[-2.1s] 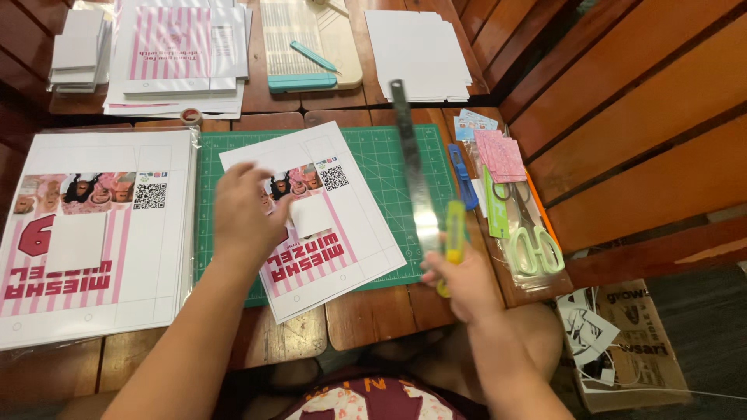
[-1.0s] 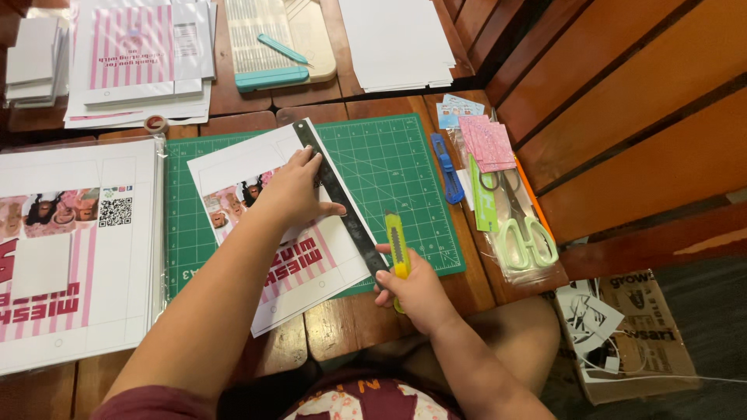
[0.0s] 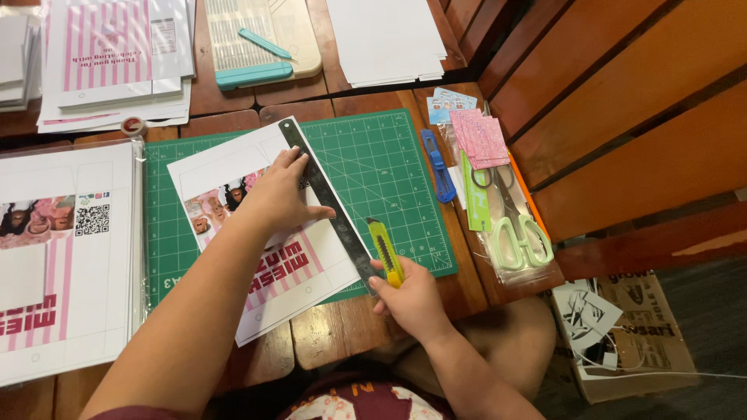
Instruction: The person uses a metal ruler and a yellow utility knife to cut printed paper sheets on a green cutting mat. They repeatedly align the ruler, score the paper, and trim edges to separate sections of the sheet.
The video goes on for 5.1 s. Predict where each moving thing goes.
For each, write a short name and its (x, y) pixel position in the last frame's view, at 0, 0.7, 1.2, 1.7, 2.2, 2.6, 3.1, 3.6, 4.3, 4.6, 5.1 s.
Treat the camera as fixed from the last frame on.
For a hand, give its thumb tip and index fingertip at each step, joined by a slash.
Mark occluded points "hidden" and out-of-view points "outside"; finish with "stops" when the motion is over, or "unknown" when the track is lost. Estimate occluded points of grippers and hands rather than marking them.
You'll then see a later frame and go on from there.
metal ruler: (331, 207) (332, 207) (332, 207) (331, 206) (330, 206) (331, 205) (330, 205) (322, 208) (316, 207) (312, 210) (322, 206)
yellow utility knife: (389, 260) (391, 260) (389, 260) (388, 258) (387, 259) (386, 257) (374, 203) (327, 170) (316, 170) (320, 172) (339, 210)
left hand: (333, 219)/(305, 157) (335, 217)/(306, 156) (337, 219)/(306, 157) (334, 221)/(306, 159) (337, 221)/(307, 158) (349, 238)/(309, 158) (351, 240)/(306, 156) (336, 208)/(300, 156) (305, 195)/(296, 158) (297, 196)/(295, 159) (315, 211)/(299, 160)
right hand: (373, 281)/(373, 266) (373, 281)/(374, 268) (378, 278)/(379, 272) (377, 281)/(380, 276) (376, 280)/(378, 275) (376, 281)/(378, 275) (373, 220)/(377, 190) (326, 175)/(321, 149) (321, 168)/(314, 151) (327, 172)/(317, 157) (346, 212)/(338, 192)

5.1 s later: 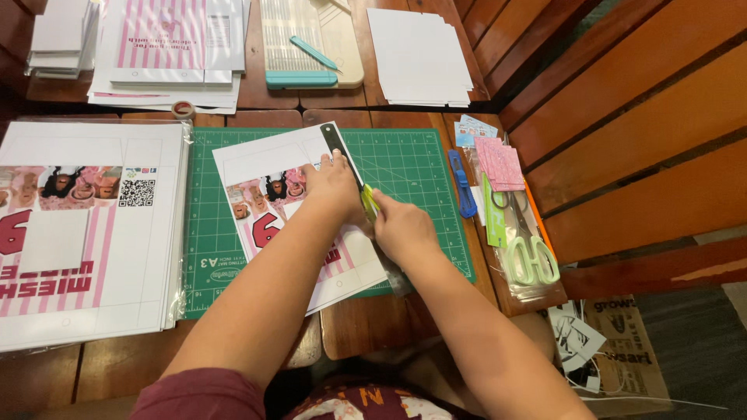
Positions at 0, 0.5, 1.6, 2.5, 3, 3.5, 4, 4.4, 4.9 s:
metal ruler: (362, 205) (362, 206) (362, 207) (362, 203) (358, 203) (358, 204) (355, 204) (356, 209) (413, 203)
yellow utility knife: (375, 211) (396, 248) (414, 278) (453, 245) stops
pink printed paper sheets: (305, 217) (305, 217) (305, 217) (304, 219) (305, 217) (304, 218) (303, 218) (302, 218) (290, 215)
left hand: (358, 209)/(345, 161) (377, 238)/(345, 160) (380, 242)/(346, 163) (295, 338)/(273, 281) (279, 322)/(287, 284) (284, 314)/(265, 276) (287, 315)/(287, 304) (299, 305)/(283, 281) (226, 282)/(204, 255)
right hand: (382, 214)/(373, 195) (405, 260)/(394, 237) (420, 293)/(414, 263) (384, 289)/(391, 263) (387, 288)/(390, 251) (390, 283)/(393, 258) (383, 285)/(393, 253) (380, 285)/(387, 269) (424, 278)/(432, 263)

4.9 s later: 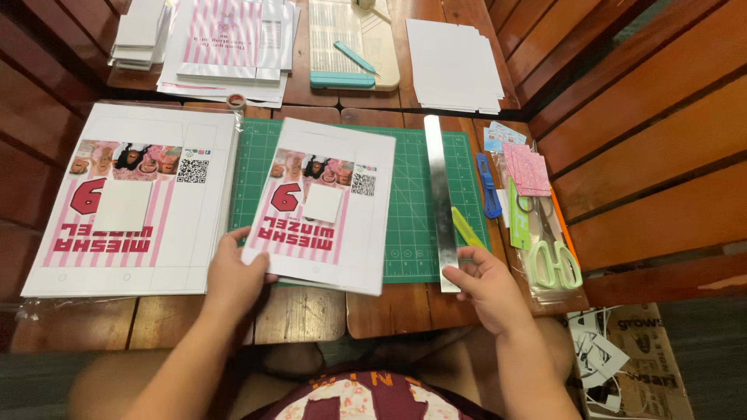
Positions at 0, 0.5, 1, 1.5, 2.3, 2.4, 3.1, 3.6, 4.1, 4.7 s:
metal ruler: (440, 198) (440, 210) (429, 221) (440, 219) (392, 216) stops
pink printed paper sheets: (323, 203) (344, 208) (336, 194) (331, 193) stops
left hand: (264, 257)/(246, 232) (271, 195)/(283, 172) (321, 188)/(308, 155) (326, 200)/(310, 170) (392, 229)/(387, 194) (394, 229)/(388, 194) (399, 225)/(383, 188) stops
right hand: (446, 270)/(454, 257) (447, 282)/(457, 268) (439, 295)/(448, 281) (449, 296)/(456, 282) (423, 285)/(427, 260) (426, 286)/(429, 265) stops

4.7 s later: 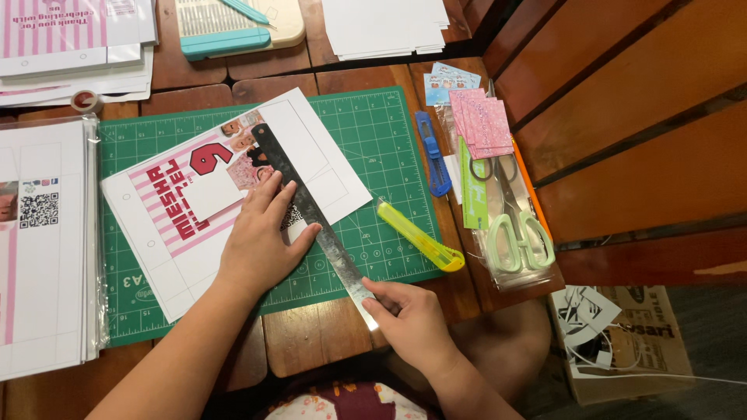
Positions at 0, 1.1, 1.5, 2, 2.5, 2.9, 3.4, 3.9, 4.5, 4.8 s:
yellow utility knife: (419, 236) (419, 236) (416, 233) (353, 242) (341, 238) (337, 238) (335, 237) (336, 234) (337, 238) (340, 242)
right hand: (364, 302)/(363, 279) (363, 303)/(361, 279) (404, 249)/(413, 220) (351, 253)/(345, 222) (348, 247)/(332, 219) (344, 248)/(328, 222) (341, 247)/(327, 222) (346, 245)/(331, 224) (347, 254)/(332, 233) (349, 259)/(336, 238)

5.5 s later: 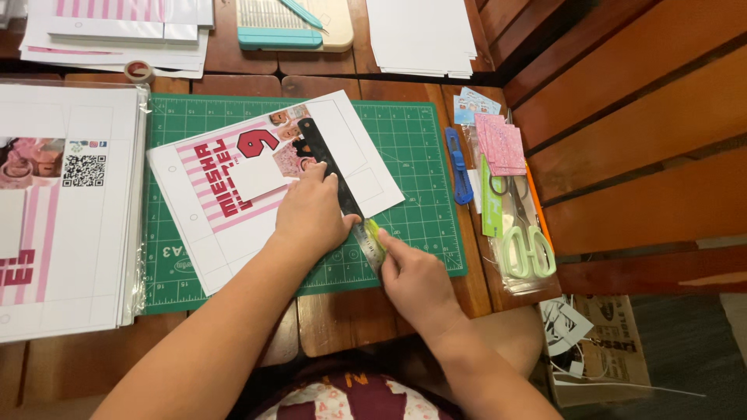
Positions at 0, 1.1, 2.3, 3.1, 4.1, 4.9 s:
metal ruler: (354, 216) (370, 227) (384, 260) (415, 217) (296, 279) (294, 270)
yellow utility knife: (381, 240) (411, 216) (413, 295) (455, 288) (345, 333) (348, 331)
pink printed paper sheets: (273, 188) (290, 175) (293, 179) (289, 176) (289, 176) (295, 172)
left hand: (352, 224)/(330, 179) (296, 241)/(301, 223) (334, 261)/(292, 212) (314, 300)/(313, 294) (287, 274)/(264, 226) (289, 271)/(267, 222)
right hand: (393, 258)/(380, 236) (398, 232)/(396, 234) (392, 313)/(401, 299) (426, 299)/(434, 276) (339, 344)/(336, 312) (340, 341)/(338, 308)

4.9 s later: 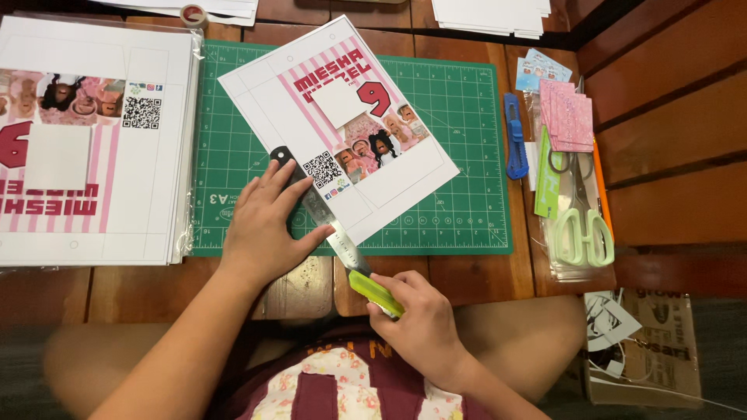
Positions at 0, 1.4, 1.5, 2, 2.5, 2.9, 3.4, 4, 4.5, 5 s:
metal ruler: (333, 231) (333, 231) (333, 231) (334, 232) (333, 232) (334, 232) (334, 232) (344, 249) stops
yellow utility knife: (383, 297) (381, 298) (381, 298) (383, 298) (384, 295) (384, 295) (382, 297) (418, 262) (358, 230) (351, 231)
left hand: (328, 231)/(310, 179) (330, 229)/(312, 182) (329, 229)/(312, 182) (330, 229)/(312, 182) (330, 229)/(312, 182) (330, 228)/(312, 182) (329, 228)/(313, 183) (332, 231)/(318, 205) stops
right hand: (374, 306)/(374, 274) (377, 307)/(373, 275) (376, 307)/(374, 275) (376, 305)/(373, 275) (376, 307)/(374, 275) (377, 306)/(374, 275) (377, 306)/(373, 275) (394, 272)/(401, 239) (360, 245)/(350, 205) (354, 242)/(341, 214)

